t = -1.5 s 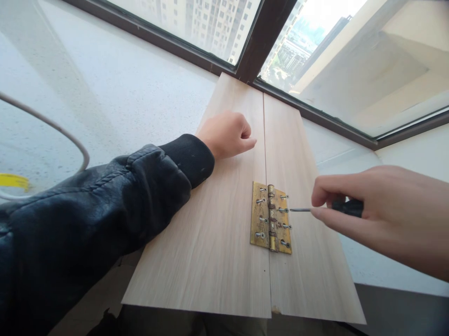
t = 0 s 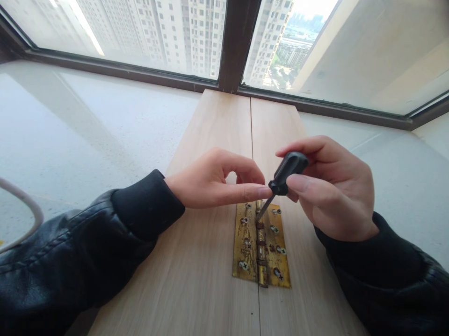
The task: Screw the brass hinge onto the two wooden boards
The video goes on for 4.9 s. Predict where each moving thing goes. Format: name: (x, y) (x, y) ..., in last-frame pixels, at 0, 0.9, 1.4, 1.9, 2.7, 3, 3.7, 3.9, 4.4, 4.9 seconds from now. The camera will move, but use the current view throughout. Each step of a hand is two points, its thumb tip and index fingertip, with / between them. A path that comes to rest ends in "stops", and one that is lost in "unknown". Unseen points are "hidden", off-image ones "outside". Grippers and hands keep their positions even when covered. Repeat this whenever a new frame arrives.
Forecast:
black-handled screwdriver: (282, 179) (274, 191) (273, 193) (283, 198) (277, 196) (277, 202) (274, 192) (278, 197) (274, 189) (273, 190)
left hand: (279, 200)/(263, 196) (280, 232)/(265, 198) (296, 232)/(253, 198) (282, 228)/(274, 212) (295, 244)/(264, 212) (294, 256)/(275, 213) (284, 221)/(255, 203) (288, 240)/(275, 218) (294, 231)/(264, 206) (297, 234)/(259, 212)
right hand: (278, 176)/(280, 155) (270, 200)/(268, 159) (272, 203)/(280, 165) (265, 213)/(295, 196) (291, 189)/(278, 178) (282, 196)/(279, 181) (282, 192)/(267, 178) (278, 200)/(286, 186) (277, 187)/(264, 172) (265, 188)/(277, 181)

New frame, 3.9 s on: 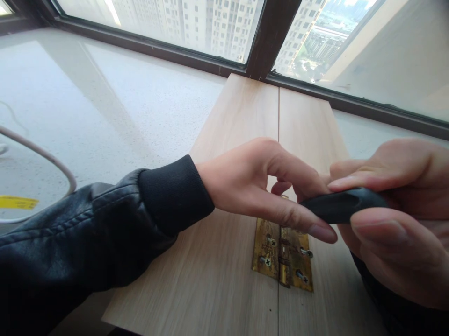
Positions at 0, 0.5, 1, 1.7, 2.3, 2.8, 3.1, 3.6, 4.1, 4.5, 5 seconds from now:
black-handled screwdriver: (335, 206) (330, 196) (330, 197) (328, 200) (328, 191) (329, 193) (324, 186) (327, 190) (333, 198) (331, 190) (337, 200)
left hand: (340, 259)/(321, 229) (350, 249)/(301, 211) (353, 254)/(298, 218) (371, 281)/(306, 234) (342, 241)/(286, 206) (347, 245)/(301, 214) (334, 227)/(281, 200) (331, 237)/(301, 222) (334, 229)/(289, 214) (337, 231)/(293, 206) (332, 228)/(288, 209)

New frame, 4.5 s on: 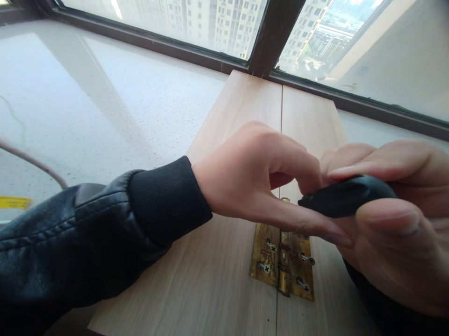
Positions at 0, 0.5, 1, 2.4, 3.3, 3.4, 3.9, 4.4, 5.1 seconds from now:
black-handled screwdriver: (341, 198) (348, 209) (340, 205) (344, 211) (344, 209) (347, 212) (344, 211) (336, 192) (354, 217)
left hand: (346, 242)/(296, 211) (339, 238)/(291, 215) (337, 250)/(298, 212) (336, 249)/(296, 219) (333, 249)/(299, 228) (332, 253)/(303, 234) (342, 248)/(308, 220) (341, 234)/(285, 205) (324, 245)/(299, 239)

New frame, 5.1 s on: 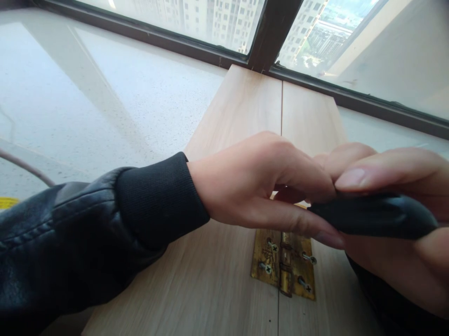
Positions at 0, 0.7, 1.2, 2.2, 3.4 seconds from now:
black-handled screwdriver: (366, 216) (356, 204) (360, 220) (343, 191) (353, 206)
left hand: (329, 245)/(303, 239) (353, 240)/(287, 211) (332, 243)/(312, 239) (346, 247)/(302, 217) (347, 249)/(303, 226)

